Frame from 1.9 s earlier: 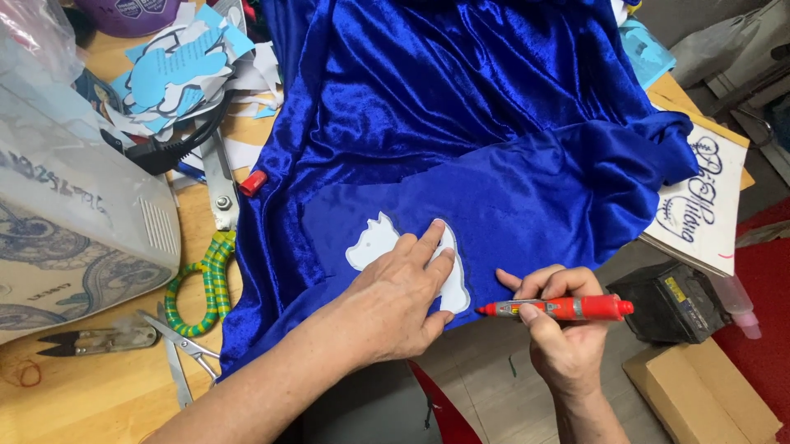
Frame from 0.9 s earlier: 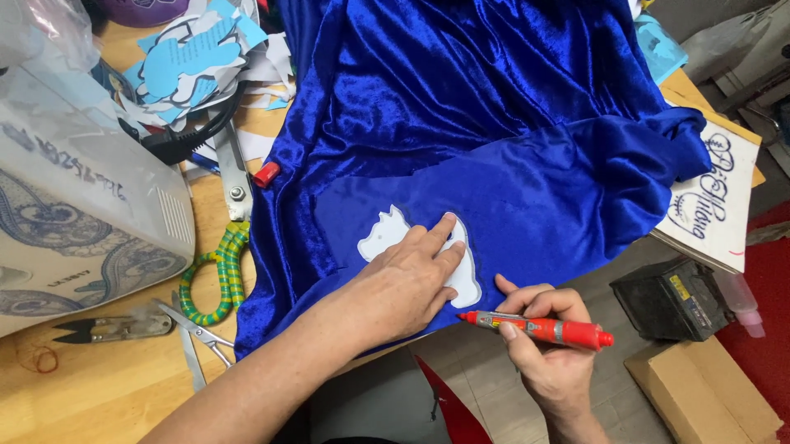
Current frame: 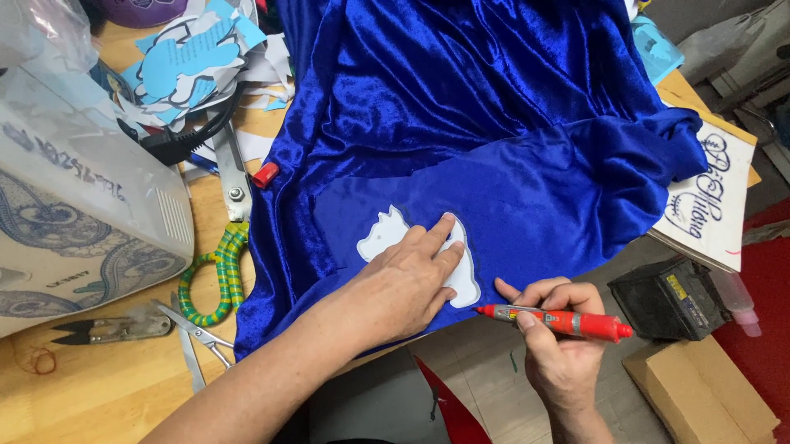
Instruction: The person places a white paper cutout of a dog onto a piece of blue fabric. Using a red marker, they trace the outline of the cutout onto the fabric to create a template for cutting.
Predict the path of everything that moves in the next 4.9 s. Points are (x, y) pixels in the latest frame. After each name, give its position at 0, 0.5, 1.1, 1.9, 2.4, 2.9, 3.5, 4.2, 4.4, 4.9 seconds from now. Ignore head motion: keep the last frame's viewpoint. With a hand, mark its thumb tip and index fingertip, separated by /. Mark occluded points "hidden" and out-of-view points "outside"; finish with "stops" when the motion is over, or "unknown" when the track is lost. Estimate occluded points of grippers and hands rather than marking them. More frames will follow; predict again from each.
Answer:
red marker pen: (555, 321) (557, 317) (522, 314) (517, 314) (520, 315) (519, 318) (529, 321) (535, 319) (538, 319) (517, 315)
left hand: (449, 291)/(458, 244) (439, 285)/(459, 247) stops
right hand: (525, 312)/(549, 308) (529, 307)/(553, 302) (491, 304)/(515, 302) (485, 307)/(509, 303) (490, 306)/(514, 304) (489, 311)/(511, 307) (499, 311)/(519, 310) (506, 313)/(527, 308) (508, 312)/(530, 306) (486, 308)/(511, 304)

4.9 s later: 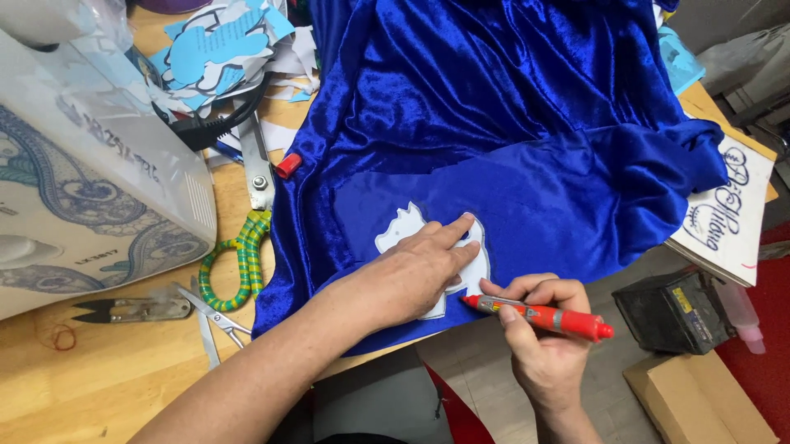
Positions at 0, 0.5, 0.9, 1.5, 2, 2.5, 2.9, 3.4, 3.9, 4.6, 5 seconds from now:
red marker pen: (538, 316) (527, 316) (526, 316) (538, 316) (540, 314) (533, 321) (523, 320) (523, 320) (525, 319) (524, 323) (527, 325)
left hand: (453, 279)/(476, 251) (451, 280)/(477, 250) (454, 280)/(476, 250) (453, 279)/(476, 251) (454, 280)/(475, 252) (453, 278)/(476, 249) (429, 279)/(476, 247) (435, 288)/(472, 251) stops
right hand: (507, 307)/(532, 305) (495, 309)/(519, 306) (494, 309)/(519, 306) (507, 305)/(530, 305) (509, 302)/(535, 303) (502, 309)/(526, 309) (491, 312)/(516, 309) (492, 311)/(516, 308) (497, 308)/(523, 308) (495, 312)/(517, 312) (498, 316)/(520, 316)

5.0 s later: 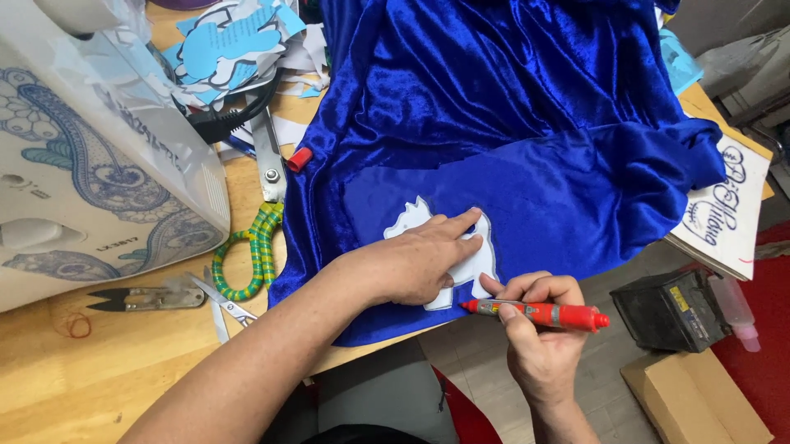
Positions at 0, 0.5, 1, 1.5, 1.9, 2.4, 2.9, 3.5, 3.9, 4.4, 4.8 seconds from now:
red marker pen: (536, 313) (533, 315) (563, 322) (560, 346) (519, 354) (500, 355) (497, 355) (507, 354) (524, 350) (530, 351) (492, 358)
left hand: (448, 283)/(479, 246) (448, 283)/(478, 247) (448, 283)/(478, 248) (443, 291)/(482, 265) (436, 295)/(480, 262) (436, 298)/(479, 263) (435, 298)/(479, 262) (438, 299)/(480, 263) (437, 298)/(480, 262) (436, 298)/(480, 262) (427, 289)/(476, 262)
right hand: (507, 305)/(529, 305) (506, 306)/(527, 306) (536, 312)/(559, 308) (533, 332)/(559, 332) (493, 339)/(520, 341) (471, 342)/(496, 342) (468, 342)/(495, 342) (479, 339)/(506, 341) (498, 333)/(521, 337) (504, 333)/(528, 337) (463, 344)/(491, 344)

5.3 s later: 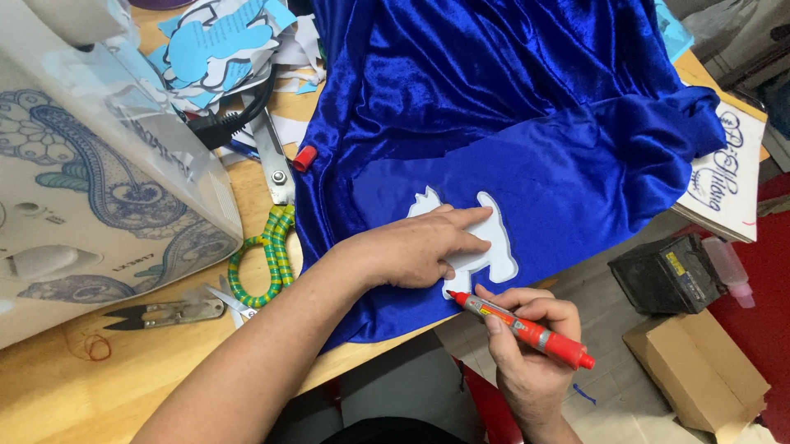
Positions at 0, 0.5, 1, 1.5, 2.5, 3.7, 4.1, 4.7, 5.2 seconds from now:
red marker pen: (521, 328) (511, 319) (511, 316) (509, 317) (515, 324) (521, 334) (605, 334) (626, 268) (594, 233)
left hand: (443, 272)/(490, 251) (450, 270)/(488, 249) (448, 269)/(489, 251) (449, 270)/(487, 252) (448, 269)/(488, 250) (444, 268)/(490, 249) (445, 266)/(490, 249) (436, 262)/(479, 258) (459, 263)/(478, 266)
right hand: (495, 320)/(521, 317) (479, 309)/(505, 309) (481, 306)/(509, 305) (479, 309)/(507, 308) (487, 314)/(510, 314) (490, 322)/(515, 323) (577, 317)/(610, 314) (609, 265)/(627, 257) (581, 230)/(592, 223)

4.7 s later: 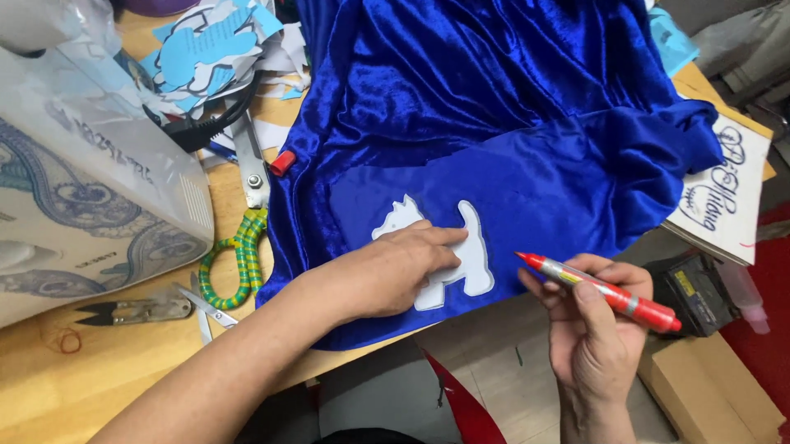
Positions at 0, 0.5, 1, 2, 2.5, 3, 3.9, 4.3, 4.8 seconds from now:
red marker pen: (599, 290) (566, 251) (550, 243) (522, 229) (466, 250) (458, 258) stops
left hand: (411, 273)/(456, 270) (431, 276)/(451, 279) (440, 305)/(445, 303) (462, 316)/(462, 277) (510, 349)/(487, 299) (510, 355)/(496, 303) (507, 355)/(490, 300) stops
right hand: (581, 285)/(600, 278) (553, 248)/(565, 241) (538, 238)/(550, 239) (505, 228)/(519, 219) (445, 262)/(456, 244) (435, 276)/(447, 257) stops

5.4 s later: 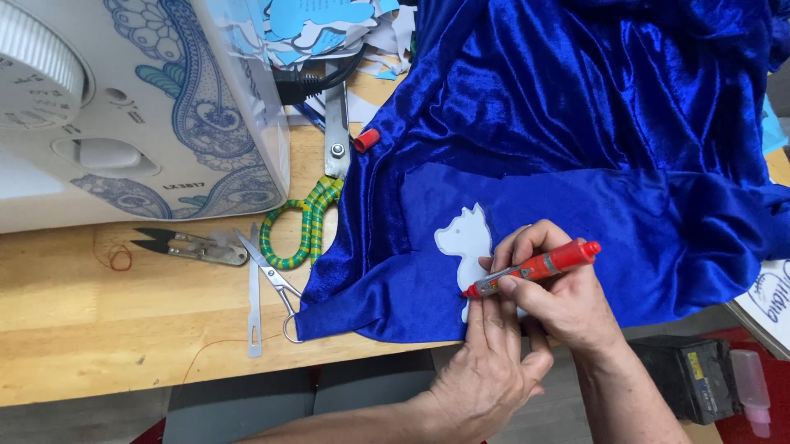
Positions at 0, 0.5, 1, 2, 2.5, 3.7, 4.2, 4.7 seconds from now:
red marker pen: (533, 269) (534, 269) (532, 266) (526, 260) (528, 255) (532, 249) stops
left hand: (542, 388)/(536, 325) (542, 388)/(536, 326) (542, 387)/(533, 325) (542, 387)/(532, 330) (542, 384)/(528, 333) (548, 376)/(519, 318) stops
right hand: (502, 280)/(521, 267) (503, 281)/(520, 268) (501, 274)/(520, 261) (496, 266)/(519, 254) (497, 260)/(520, 250) (502, 254)/(526, 243) stops

